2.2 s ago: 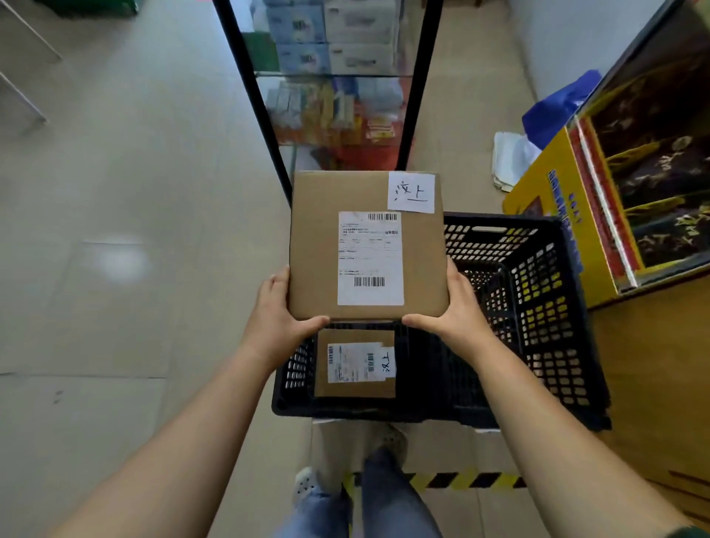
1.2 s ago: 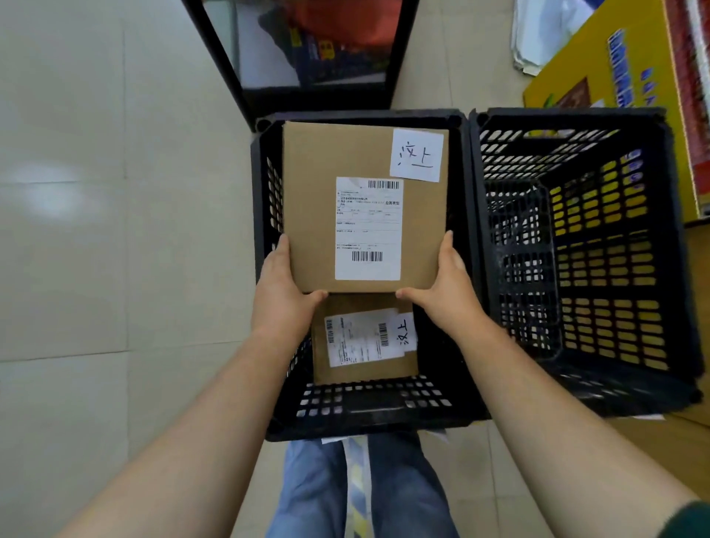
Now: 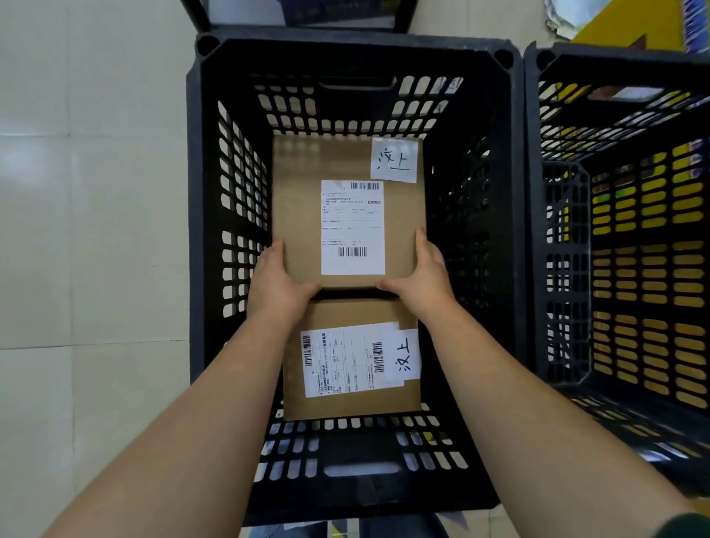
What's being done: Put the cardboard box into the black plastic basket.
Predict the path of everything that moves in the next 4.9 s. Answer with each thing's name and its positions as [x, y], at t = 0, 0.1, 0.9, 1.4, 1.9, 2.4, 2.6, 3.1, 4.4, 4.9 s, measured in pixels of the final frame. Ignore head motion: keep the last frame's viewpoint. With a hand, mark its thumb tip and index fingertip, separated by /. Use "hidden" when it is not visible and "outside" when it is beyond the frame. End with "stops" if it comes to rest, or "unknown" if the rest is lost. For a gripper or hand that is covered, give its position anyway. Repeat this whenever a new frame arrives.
cardboard box with handwritten note at top corner: [348, 212] [346, 215] [348, 212] [348, 211] [356, 227] [356, 227] [356, 227] hidden hidden hidden
left hand: [317, 282]/[273, 235] [317, 283]/[272, 237] [316, 271]/[277, 233] [321, 266]/[283, 232] [333, 292]/[303, 223] unknown
right hand: [378, 281]/[423, 226] [376, 283]/[419, 228] [374, 275]/[416, 225] [373, 270]/[414, 224] [416, 319]/[428, 244] unknown

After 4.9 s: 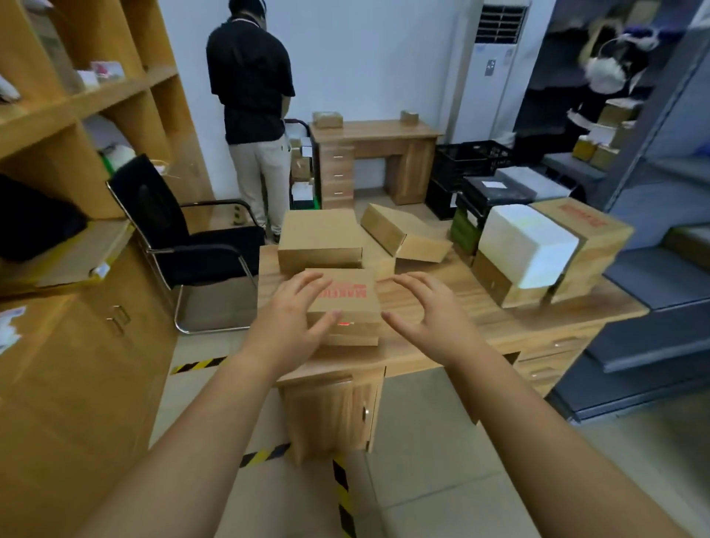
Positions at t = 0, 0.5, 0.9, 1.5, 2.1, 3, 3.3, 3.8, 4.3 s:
cardboard box with note and small white scuff: [321, 238] [321, 238] [321, 238] [321, 238] [320, 234] [340, 201] [334, 203] [342, 215] [336, 229]
left hand: [339, 308]/[329, 275] [369, 255]/[356, 232] [334, 229]/[325, 215] [301, 249]/[288, 238] [306, 254]/[287, 241] [341, 209]/[324, 183] [339, 208]/[319, 182] [336, 240]/[315, 231] [322, 246]/[310, 233]
right hand: [384, 311]/[393, 275] [404, 255]/[406, 231] [362, 233]/[364, 215] [341, 246]/[345, 235] [348, 250]/[350, 239] [348, 189]/[349, 182] [349, 196]/[347, 189] [357, 200]/[372, 203] [372, 239]/[369, 233]

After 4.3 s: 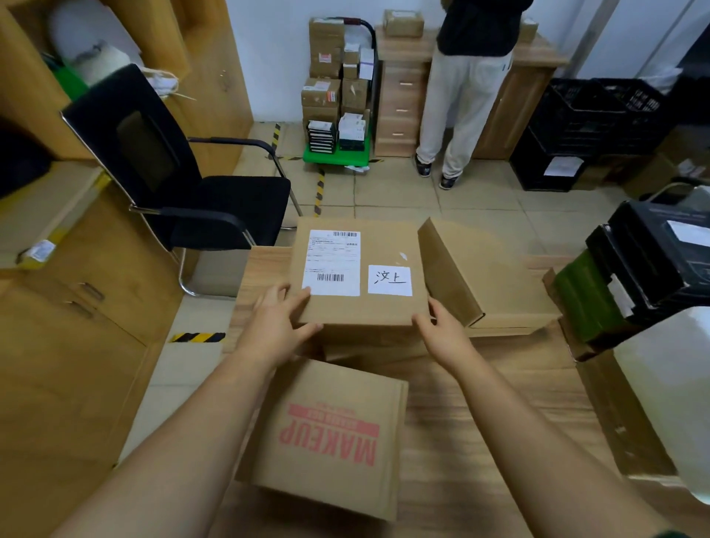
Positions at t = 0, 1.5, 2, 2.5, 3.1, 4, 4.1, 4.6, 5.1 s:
cardboard box with note and small white scuff: [357, 274] [451, 24] [442, 34] outside hidden hidden hidden hidden hidden
left hand: [319, 319]/[305, 282] [354, 197]/[274, 76] [337, 206]/[263, 87] [278, 189]/[161, 53] unknown
right hand: [416, 314]/[414, 292] [489, 212]/[629, 71] [479, 220]/[620, 81] [434, 191]/[529, 42] outside unknown

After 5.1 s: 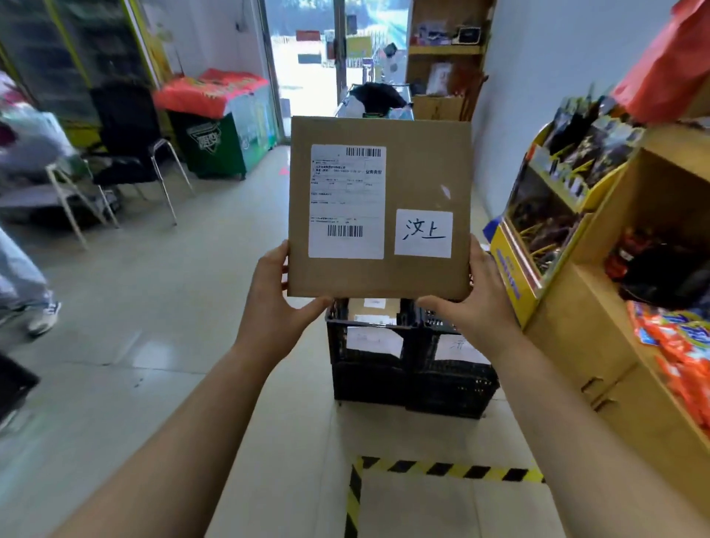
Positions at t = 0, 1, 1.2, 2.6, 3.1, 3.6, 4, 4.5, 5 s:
cardboard box with note and small white scuff: [379, 207] [430, 174] [407, 170] [383, 207] [378, 233] [375, 259] [374, 270] [374, 278] [374, 278]
left hand: [331, 297]/[295, 240] [390, 236]/[369, 192] [374, 229]/[350, 187] [362, 233]/[348, 216] [361, 254]/[347, 243] [357, 278]/[348, 265] [357, 290]/[347, 274] [358, 296]/[349, 285] [357, 296]/[349, 286]
right hand: [418, 296]/[458, 228] [454, 235]/[492, 184] [434, 227]/[462, 182] [399, 232]/[417, 211] [391, 257]/[409, 241] [386, 280]/[403, 265] [386, 293]/[398, 278] [386, 301]/[397, 286] [385, 298]/[397, 287]

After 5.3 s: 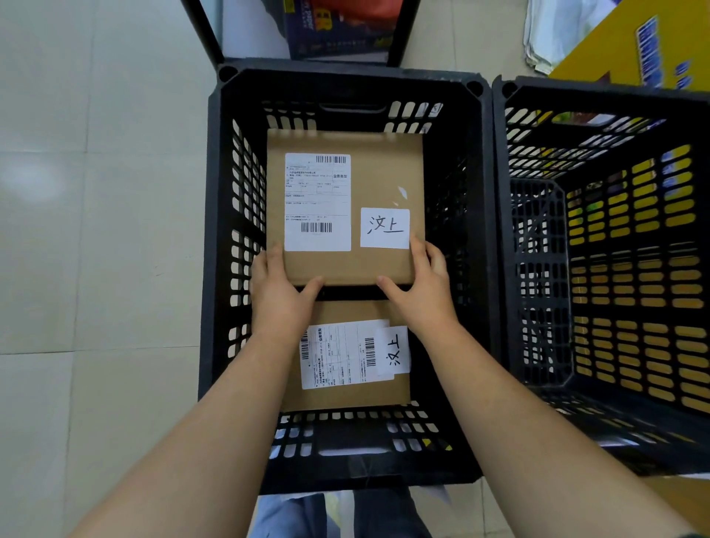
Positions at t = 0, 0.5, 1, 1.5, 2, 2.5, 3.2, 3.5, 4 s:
cardboard box with note and small white scuff: [346, 207] [346, 209] [355, 227] [355, 227] hidden hidden hidden hidden hidden
left hand: [317, 274]/[274, 237] [318, 275]/[275, 240] [322, 341]/[286, 235] unknown
right hand: [378, 275]/[414, 231] [379, 275]/[414, 229] [448, 351]/[459, 240] unknown

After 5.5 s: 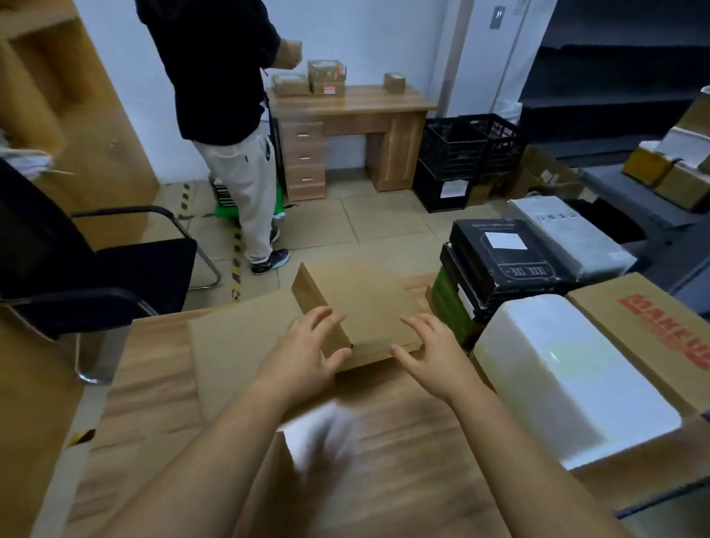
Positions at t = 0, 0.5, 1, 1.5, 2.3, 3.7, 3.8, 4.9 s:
cardboard box with note and long white streak: [357, 308] [362, 304] [342, 314] [336, 311] [342, 309] [356, 337] [355, 336] [357, 292]
left hand: [350, 345]/[344, 306] [365, 345]/[357, 320] [325, 352]/[314, 332] [324, 350]/[304, 311] [349, 343]/[336, 301] [341, 385]/[320, 355] [338, 388]/[314, 357] [339, 361]/[297, 318]
right hand: [392, 344]/[401, 314] [400, 335]/[406, 319] [382, 352]/[384, 336] [377, 357]/[379, 337] [360, 313]/[361, 300] [402, 358]/[404, 335] [401, 359]/[406, 335] [402, 353]/[413, 297]

